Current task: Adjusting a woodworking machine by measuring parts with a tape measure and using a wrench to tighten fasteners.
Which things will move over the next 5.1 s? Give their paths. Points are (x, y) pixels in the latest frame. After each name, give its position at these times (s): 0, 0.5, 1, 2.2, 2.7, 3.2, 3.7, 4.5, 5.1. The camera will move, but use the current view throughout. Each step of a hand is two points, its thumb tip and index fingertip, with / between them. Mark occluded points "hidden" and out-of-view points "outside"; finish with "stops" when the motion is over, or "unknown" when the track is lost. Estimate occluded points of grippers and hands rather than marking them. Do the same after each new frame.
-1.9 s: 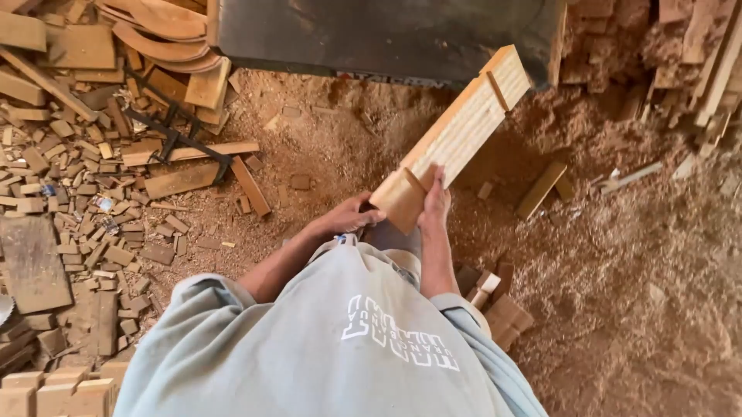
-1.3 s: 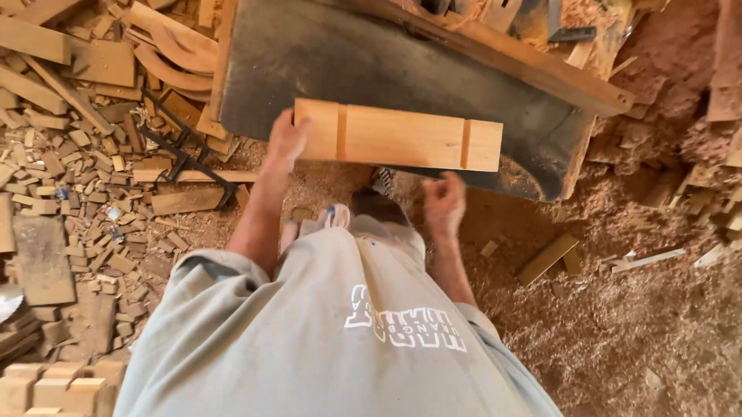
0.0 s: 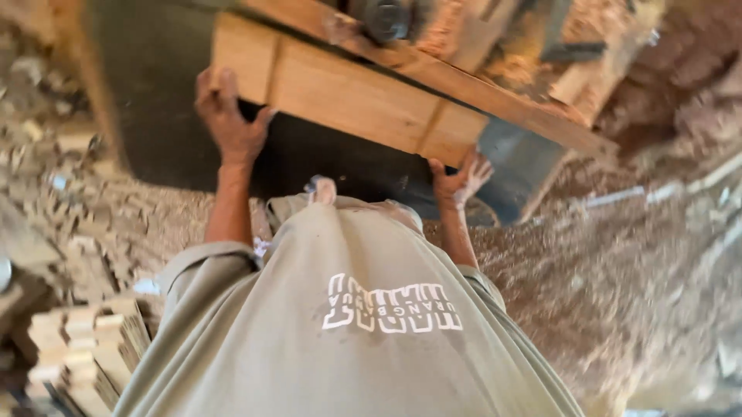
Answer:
left hand: (272, 108)/(226, 72) (279, 114)/(224, 71) (272, 105)/(224, 72) (277, 100)/(227, 68) (274, 103)/(225, 67) (277, 100)/(236, 64) (297, 121)/(234, 90) (407, 164)/(375, 152) (409, 165)/(370, 154)
right hand: (430, 162)/(475, 144) (429, 166)/(478, 142) (434, 160)/(476, 144) (431, 160)/(474, 144) (430, 160)/(473, 144) (442, 166)/(477, 143) (453, 170)/(490, 145) (581, 136)/(574, 139) (602, 50)/(609, 43)

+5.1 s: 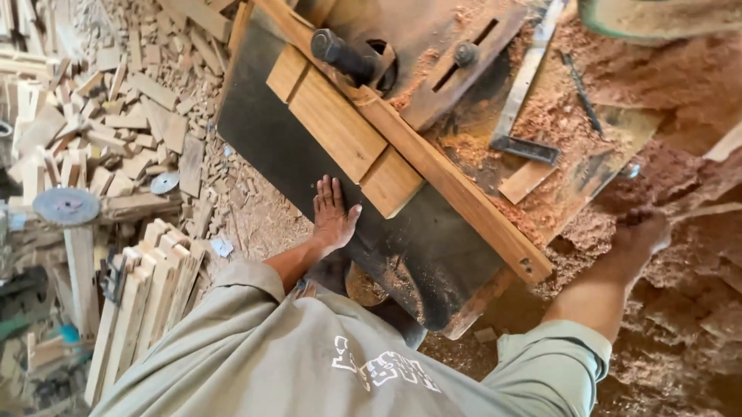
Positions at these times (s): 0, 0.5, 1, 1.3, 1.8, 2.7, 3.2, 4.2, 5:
yellow measuring tape strip: hidden (618, 236) outside (386, 233) (291, 190) (257, 354) (275, 293) (322, 286) (283, 148)
left hand: (359, 206)/(334, 179) (368, 201)/(341, 175) (336, 233)/(337, 218) (302, 230)/(339, 213) (294, 193)/(294, 193) (256, 214)/(289, 211) (266, 197)/(273, 202) (275, 177)/(290, 175) (279, 120)/(284, 122)
right hand: (645, 218)/(657, 213) (597, 306)/(594, 297) (424, 366)/(430, 368) (293, 285)/(300, 286) (258, 234)/(272, 234) (250, 327)/(258, 325) (277, 286)/(289, 282) (290, 253)/(301, 253) (268, 195)/(272, 202)

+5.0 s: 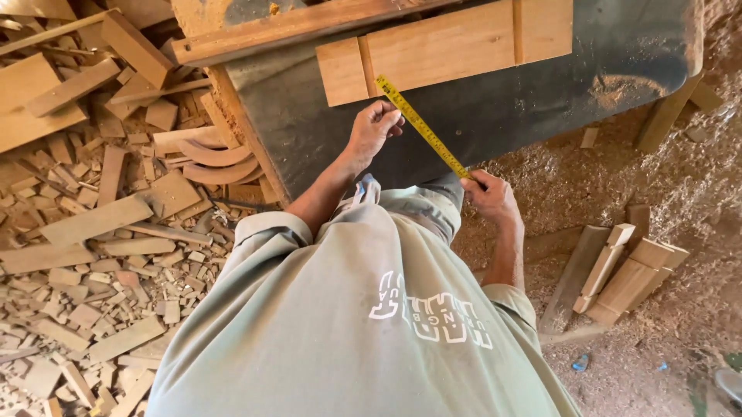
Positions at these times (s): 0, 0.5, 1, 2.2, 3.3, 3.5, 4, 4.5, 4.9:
yellow measuring tape strip: (427, 131) (419, 133) (420, 136) (553, 150) (493, 159) (425, 149) (442, 90) (437, 65) (439, 56)
left hand: (400, 113)/(402, 113) (394, 111)/(395, 114) (394, 114)/(395, 116) (415, 142)/(425, 144) (407, 140)/(411, 139) (398, 128)/(401, 126) (286, 72)/(270, 61) (292, 70)/(268, 55) (291, 66)/(269, 53)
right hand: (461, 180)/(465, 184) (449, 183)/(454, 185) (449, 181)/(449, 183) (537, 149)/(541, 146) (464, 155)/(485, 143) (443, 159)/(445, 157) (446, 106)/(445, 109) (441, 87)/(441, 87) (444, 78)/(443, 81)

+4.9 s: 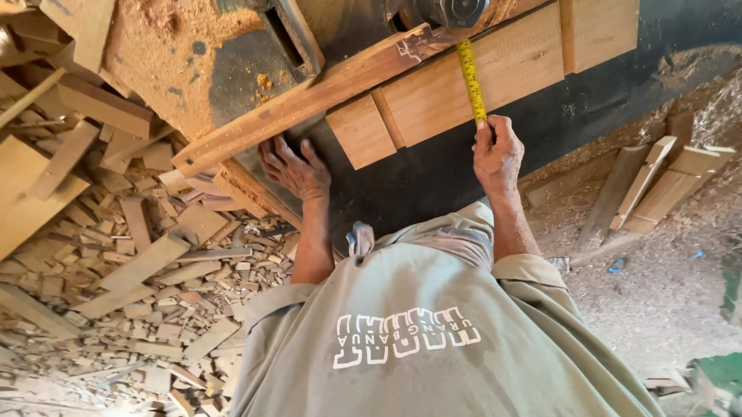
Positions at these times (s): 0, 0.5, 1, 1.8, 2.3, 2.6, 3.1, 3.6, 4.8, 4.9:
yellow measuring tape strip: (475, 95) (470, 93) (467, 93) (458, 101) (456, 101) (458, 100) (461, 100) (478, 166) (465, 155) (465, 155)
dark metal spindle with hex nut: (459, 9) (459, 9) (459, 9) (459, 9) (459, 9) (459, 9) (459, 9) (459, 9) outside outside
left hand: (306, 139)/(277, 130) (314, 142)/(277, 131) (315, 141)/(277, 131) (314, 135)/(275, 125) (313, 134)/(278, 124) (315, 134)/(278, 126) (317, 135)/(280, 127) (312, 135)/(279, 130) (444, 129)/(415, 93) (444, 130)/(416, 94)
right hand: (486, 123)/(484, 124) (483, 118)/(486, 120) (483, 116)/(485, 120) (482, 115)/(485, 121) (480, 115)/(483, 121) (484, 114)/(488, 122) (486, 115)/(488, 124) (434, 169)/(438, 165) (424, 4)/outside (430, 4)/outside

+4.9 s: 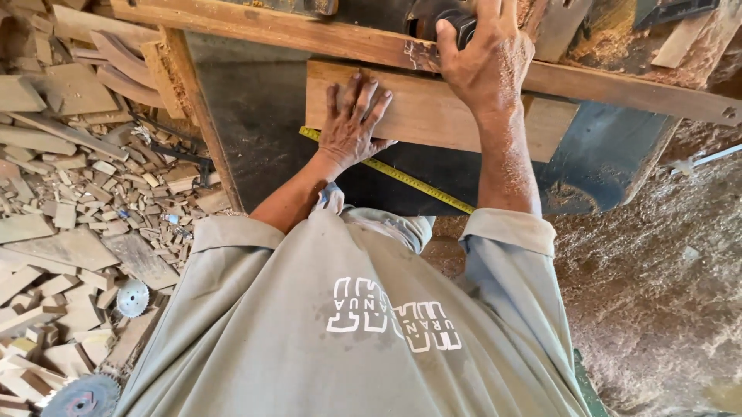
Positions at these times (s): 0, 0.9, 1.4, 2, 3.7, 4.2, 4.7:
left hand: (392, 140)/(388, 93) (393, 139)/(387, 93) (384, 124)/(364, 76) (376, 106)/(354, 71) (511, 78)/(451, 57) (512, 72)/(456, 50) (515, 75)/(460, 52)
right hand: (444, 20)/outside (432, 32)/outside (569, 147)/(590, 157) (567, 147)/(574, 143) unknown

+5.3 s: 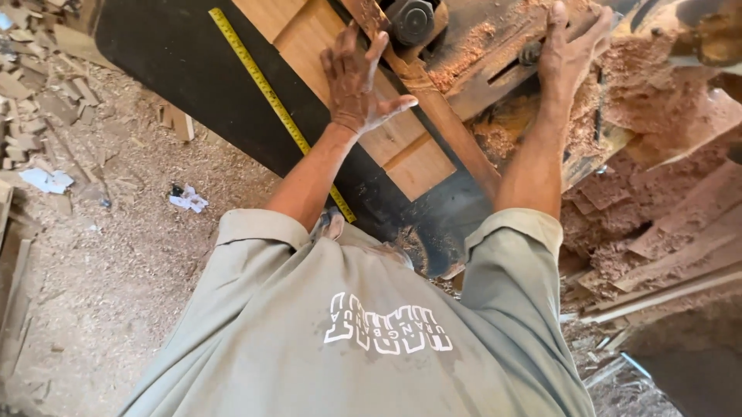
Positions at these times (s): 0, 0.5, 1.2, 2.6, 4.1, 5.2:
adjustable steel wrench: (602, 169) (602, 169) (602, 169) (658, 223) (604, 91) (614, 74)
left hand: (418, 99)/(385, 36) (463, 136)/(458, 95) (483, 117)/(480, 93) (491, 110)/(483, 62) (480, 103)/(480, 58) (482, 102)/(482, 57)
right hand: (561, 14)/(612, 6) (546, 176)/(546, 170) (588, 163)/(573, 166) (644, 216)/(644, 210) (563, 72)/(568, 70) (566, 59)/(566, 40)

